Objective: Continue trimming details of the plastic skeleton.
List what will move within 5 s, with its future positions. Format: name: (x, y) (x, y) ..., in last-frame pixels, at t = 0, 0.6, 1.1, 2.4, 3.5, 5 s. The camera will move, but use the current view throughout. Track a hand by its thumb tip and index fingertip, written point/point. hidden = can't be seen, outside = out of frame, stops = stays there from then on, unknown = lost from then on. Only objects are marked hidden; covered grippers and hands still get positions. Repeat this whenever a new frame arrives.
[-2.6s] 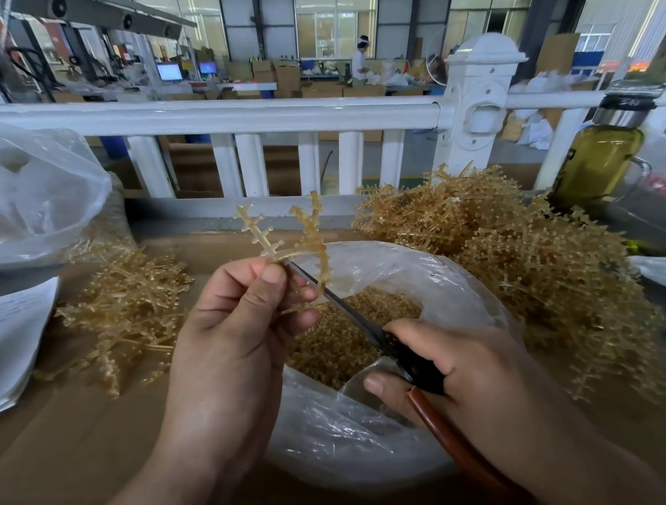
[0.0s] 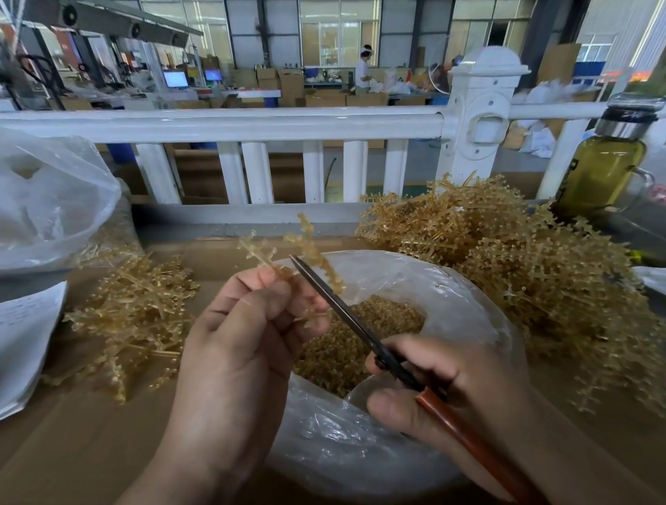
golden plastic branch skeleton: (293, 266) (291, 258) (310, 271) (318, 282) stops
left hand: (285, 289)/(288, 288) (283, 283)/(281, 290) (295, 282)/(301, 292) (306, 292)/(314, 278) (309, 296)/(313, 284) (311, 298)/(318, 296)
right hand: (355, 430)/(355, 384) (364, 403)/(375, 335) (377, 405)/(378, 342) (359, 403)/(375, 359) (371, 396)/(380, 359) (365, 387)/(396, 382)

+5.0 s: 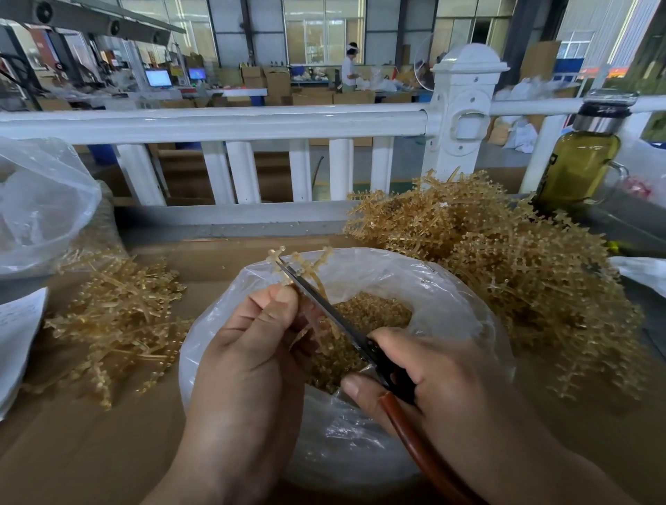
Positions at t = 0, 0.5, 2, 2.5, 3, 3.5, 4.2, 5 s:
scissors with red-brown handles: (385, 370) (387, 368) (386, 369) (389, 368) (386, 372) (399, 367) (389, 372) (385, 376)
golden plastic branch skeleton: (304, 281) (307, 293) (311, 293) (319, 296) (318, 300) (323, 328) stops
left hand: (295, 296)/(303, 294) (275, 285)/(295, 296) (281, 289)/(302, 306) (293, 297)/(306, 308) (292, 302)/(303, 311) (275, 287)/(289, 304) stops
right hand: (349, 382)/(381, 376) (350, 391)/(373, 369) (347, 384)/(385, 378) (350, 388)/(359, 353) (342, 390)/(350, 358) (374, 394)/(368, 343) (358, 403)/(348, 352) (344, 390)/(360, 367)

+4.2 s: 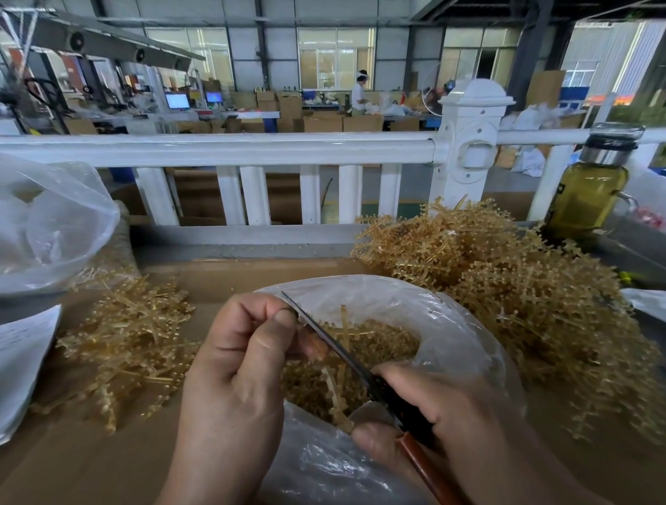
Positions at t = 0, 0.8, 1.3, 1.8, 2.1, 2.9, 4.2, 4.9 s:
scissors with red-brown handles: (398, 407) (393, 410) (397, 412) (397, 411) (396, 411) (394, 410) (401, 405) (430, 367)
golden plastic branch skeleton: (329, 356) (327, 359) (334, 371) (332, 371) (332, 372) (330, 372) (333, 363) (313, 353)
left hand: (284, 318)/(299, 328) (285, 315)/(300, 328) (291, 322)/(306, 341) (291, 321)/(309, 340) (291, 322)/(306, 341) (287, 325)/(305, 348) (285, 317)/(306, 330) (272, 318)/(285, 333)
right hand: (367, 440)/(356, 383) (352, 424)/(368, 399) (348, 411)/(362, 394) (342, 418)/(370, 392) (345, 428)/(375, 410) (335, 405)/(356, 366) (375, 427)/(377, 378) (389, 377)/(378, 365)

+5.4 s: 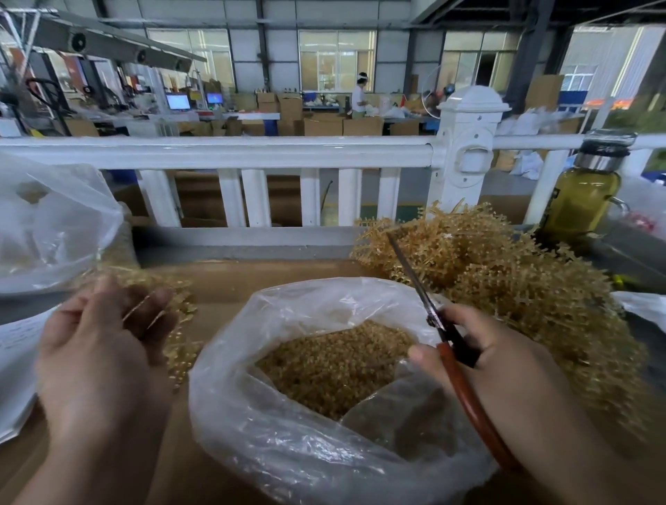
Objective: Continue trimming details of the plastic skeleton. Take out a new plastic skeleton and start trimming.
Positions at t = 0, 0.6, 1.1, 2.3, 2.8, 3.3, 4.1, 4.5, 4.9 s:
scissors with red-brown handles: (447, 335) (463, 369) (463, 401) (445, 449) stops
golden plastic branch skeleton: hidden hidden hidden hidden (420, 236) (425, 176) (351, 338) (348, 342) (355, 330)
left hand: (113, 275)/(123, 282) (337, 357)/(337, 351) (369, 383)/(361, 393) (379, 386)/(374, 389) unknown
right hand: (402, 346)/(419, 304) (426, 368)/(432, 338) (438, 403)/(424, 354) (423, 283)/(434, 287) (430, 234)/(424, 240) (455, 170)/(447, 156) (385, 326)/(368, 331) (388, 331)/(371, 334) (389, 324)/(383, 315)

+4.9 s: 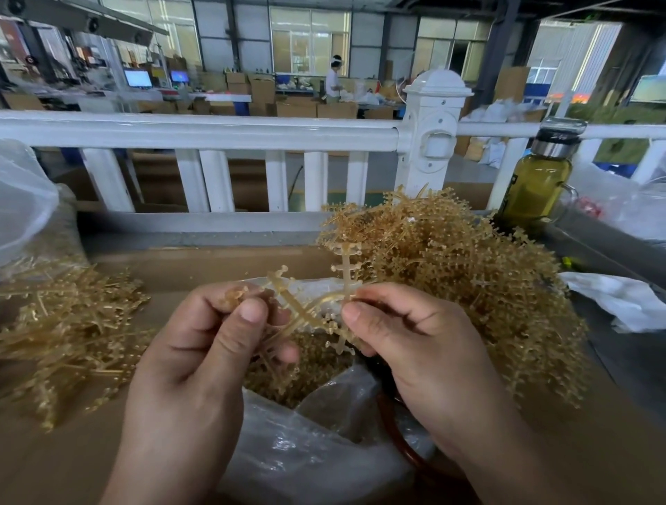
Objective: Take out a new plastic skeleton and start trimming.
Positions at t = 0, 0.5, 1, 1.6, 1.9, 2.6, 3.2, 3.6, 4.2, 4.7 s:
scissors with red-brown handles: (389, 394) (389, 394) (389, 394) (389, 394) (389, 394) (389, 394) (389, 394) (389, 394) (389, 394) (378, 369)
golden plastic branch skeleton: (304, 314) (306, 331) (300, 329) (306, 328) (306, 335) (293, 331) (297, 340) (293, 339) (271, 328) (240, 311)
left hand: (262, 305)/(268, 299) (294, 337)/(290, 318) (285, 318)/(276, 329) (315, 362)/(301, 330) (332, 367)/(310, 342) (305, 351)/(292, 329) (296, 349)/(299, 326) (310, 337)/(304, 367) (311, 352)/(298, 343) (277, 318)/(261, 318)
right hand: (341, 307)/(336, 298) (339, 323)/(325, 324) (334, 332)/(328, 333) (326, 345)/(320, 342) (331, 326)/(318, 331) (319, 366)/(310, 358) (328, 334)/(319, 345) (319, 336)/(316, 348) (311, 346)/(318, 369) (359, 356)/(353, 329)

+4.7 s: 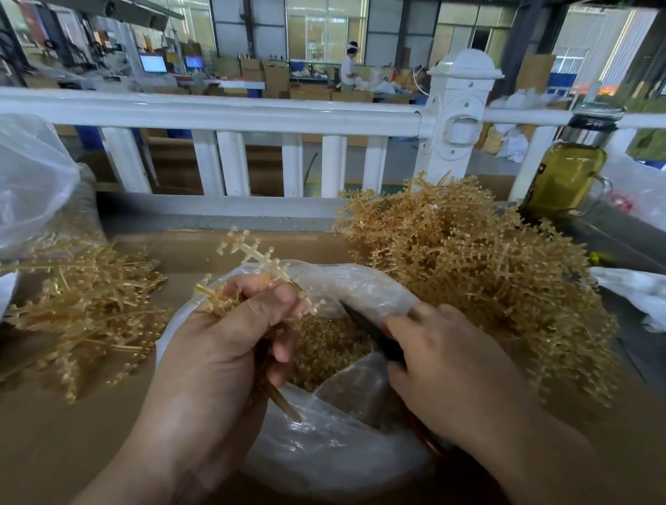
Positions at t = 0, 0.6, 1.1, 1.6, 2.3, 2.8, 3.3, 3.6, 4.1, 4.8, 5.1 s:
scissors with red-brown handles: (395, 356) (416, 374) (465, 332) (418, 280) (396, 348) (379, 357) (369, 365) stops
golden plastic branch skeleton: (260, 289) (236, 277) (229, 274) (242, 277) (245, 276) (213, 266) (226, 277) (229, 276) (238, 280) stops
left hand: (298, 298)/(281, 298) (272, 285)/(264, 284) (268, 283)/(263, 286) (289, 293)/(273, 292) (293, 294)/(278, 295) (250, 269)/(239, 276) (268, 279)/(262, 280) (287, 278)/(274, 275) (286, 284)/(280, 280) (284, 281)/(279, 283) (283, 282)/(282, 288)
right hand: (377, 342)/(371, 314) (416, 388)/(403, 344) (458, 385)/(452, 286) (319, 314)/(326, 321) (334, 406)/(342, 300) (318, 419)/(347, 296) (321, 437)/(334, 306) (321, 436)/(328, 331) (322, 427)/(333, 310) (317, 414)/(333, 313) (320, 407)/(329, 328)

